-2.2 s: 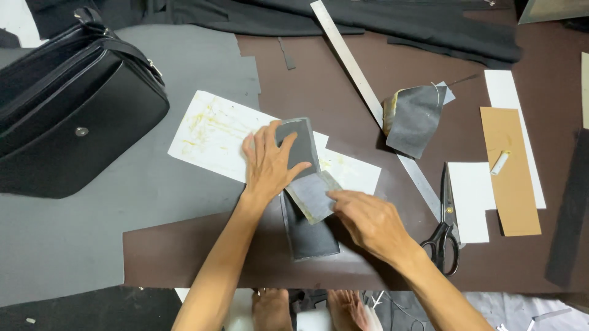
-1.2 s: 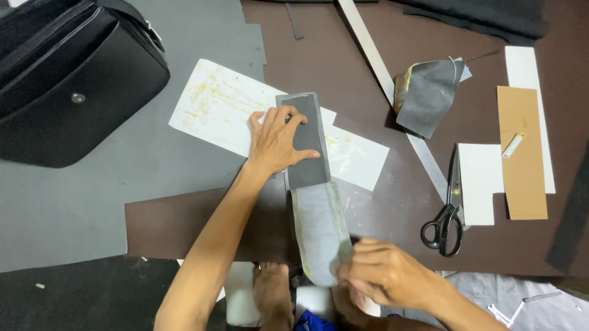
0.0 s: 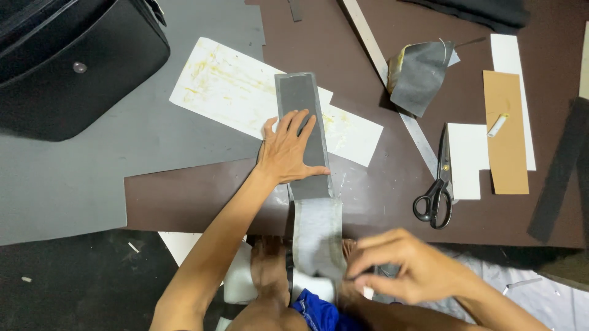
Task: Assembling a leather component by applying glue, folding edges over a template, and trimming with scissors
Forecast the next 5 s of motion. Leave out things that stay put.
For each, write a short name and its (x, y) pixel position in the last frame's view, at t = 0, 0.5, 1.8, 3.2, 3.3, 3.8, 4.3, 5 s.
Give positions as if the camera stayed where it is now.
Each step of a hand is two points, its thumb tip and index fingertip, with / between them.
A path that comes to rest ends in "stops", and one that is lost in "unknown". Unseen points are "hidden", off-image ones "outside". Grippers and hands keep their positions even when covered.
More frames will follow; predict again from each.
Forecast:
black leather strip with handwriting: (318, 241) (327, 153) (340, 198) (401, 68) (398, 63) (390, 70) (358, 120) (356, 147)
gray panel with white backing card: (304, 138) (299, 109) (314, 105) (316, 150) (338, 162) (349, 161) (346, 172) (334, 195)
glue-stained white paper template: (253, 95) (253, 95) (253, 95) (240, 110) stops
left hand: (331, 173)/(312, 118) (272, 139)/(304, 117) (337, 216)/(344, 223) (298, 212)/(289, 208) (311, 204)/(300, 207) (326, 89)/(345, 64) (344, 96)/(352, 81) (341, 106)/(348, 110)
right hand: (354, 285)/(349, 287) (356, 130)/(347, 122) (352, 223)/(365, 184) (440, 58)/(451, 7) (425, 46)/(435, 13) (403, 49)/(406, 48) (395, 118)/(382, 106) (390, 164)/(370, 151)

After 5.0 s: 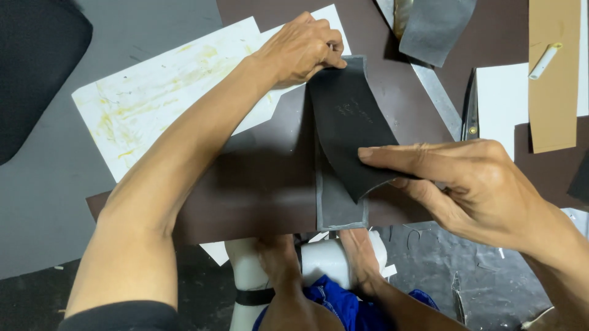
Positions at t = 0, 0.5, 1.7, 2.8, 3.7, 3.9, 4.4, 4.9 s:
black leather strip with handwriting: (354, 129) (341, 146) (398, 135) (360, 179) (345, 170) (343, 168) stops
gray panel with white backing card: (333, 188) hidden (440, 77) (357, 137) (340, 138) stops
left hand: (333, 64)/(342, 68) (335, 68)/(342, 66) (302, 42)/(289, 50) (245, 184)/(259, 175) (268, 191)/(260, 177) (269, 191)/(259, 178) (268, 190)/(271, 180) (267, 189)/(275, 181)
right hand: (403, 175)/(373, 156) (356, 232)/(337, 207) (513, 205)/(491, 187) (447, 157)/(454, 157) (430, 145)/(435, 144) (426, 144)/(432, 143) (426, 143)/(430, 141) (421, 136)/(423, 140)

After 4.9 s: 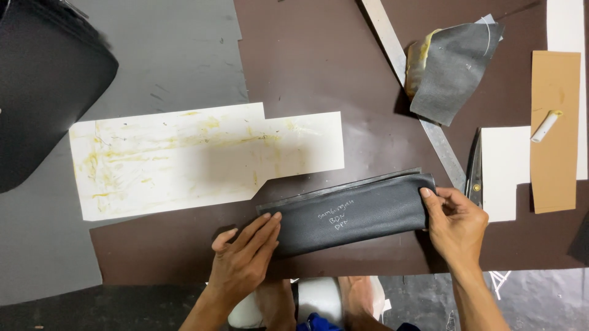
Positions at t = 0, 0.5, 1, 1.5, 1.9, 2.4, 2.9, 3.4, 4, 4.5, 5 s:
left hand: (272, 236)/(280, 227) (254, 241)/(292, 224) (261, 243)/(290, 225) (284, 237)/(298, 221) (292, 235)/(309, 220) (313, 235)/(310, 221) (307, 229)/(321, 219) (342, 227)/(328, 218) (349, 224)/(350, 209) (359, 217)/(363, 205) (369, 213)/(371, 202)

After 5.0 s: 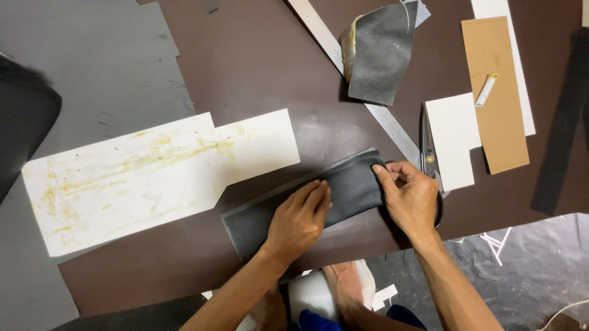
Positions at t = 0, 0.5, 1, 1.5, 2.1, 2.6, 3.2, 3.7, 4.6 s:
left hand: (330, 202)/(330, 191) (338, 197)/(341, 188) (346, 191)/(354, 179) (347, 192)/(357, 178) (372, 193)/(369, 169) (375, 193)/(386, 174) (365, 187)/(383, 164) (372, 187)/(372, 173) (347, 178)/(360, 153)
right hand: (378, 167)/(385, 172) (378, 167)/(385, 174) (376, 168)/(384, 174) (376, 169)/(385, 174) (389, 188)/(401, 173) (393, 191)/(407, 176) (392, 208)/(381, 197) (377, 165)/(381, 150) (406, 178)/(407, 167)

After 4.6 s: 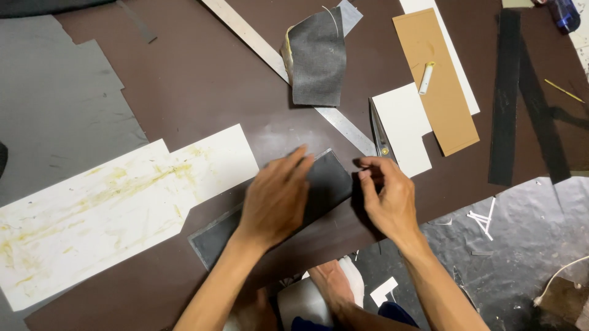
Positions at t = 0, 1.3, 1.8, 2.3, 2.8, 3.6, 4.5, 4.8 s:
black leather strip with handwriting: (271, 212) (268, 197) hidden hidden hidden hidden hidden hidden
gray panel with white backing card: hidden (266, 188) (262, 199) (267, 199) (255, 202) (273, 202) (261, 204) (258, 205)
left hand: (305, 182)/(312, 157) (160, 254)/(156, 239) (151, 254)/(130, 253) (155, 253)/(114, 232) (151, 249)/(112, 228) (162, 242)/(134, 220) (331, 230)/(317, 186) (310, 238)/(312, 216)
right hand: (362, 173)/(362, 162) (366, 170)/(368, 166) (367, 177)/(374, 171) (369, 179)/(378, 156) (362, 184)/(366, 161) (365, 167)/(372, 175) (323, 218)/(314, 189) (341, 169)/(343, 168)

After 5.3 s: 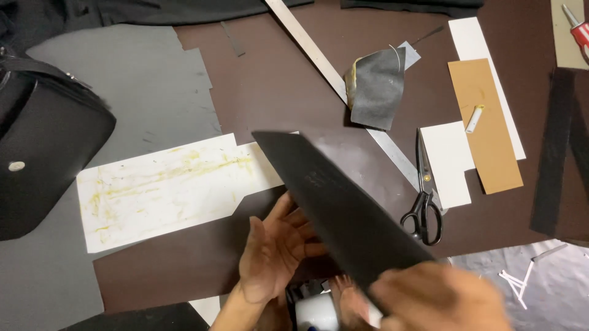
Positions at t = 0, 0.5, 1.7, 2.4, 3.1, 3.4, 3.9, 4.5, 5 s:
black leather strip with handwriting: hidden (277, 194) (277, 192) (275, 189) (271, 195) (278, 188) (282, 189) (274, 182) (277, 190)
left hand: (252, 218)/(311, 185) (326, 296)/(308, 247) (282, 210)/(287, 174) (321, 253)/(313, 204) (318, 291)/(314, 243) (320, 237)/(321, 201) (324, 303)/(313, 248) (298, 241)/(281, 201) (271, 200)/(242, 182)
right hand: (382, 307)/(377, 292) (311, 287)/(306, 250) (315, 271)/(307, 240) (314, 268)/(307, 240) (320, 265)/(317, 226) (320, 265)/(316, 228) (326, 276)/(316, 237) (289, 227)/(289, 191) (302, 208)/(317, 174)

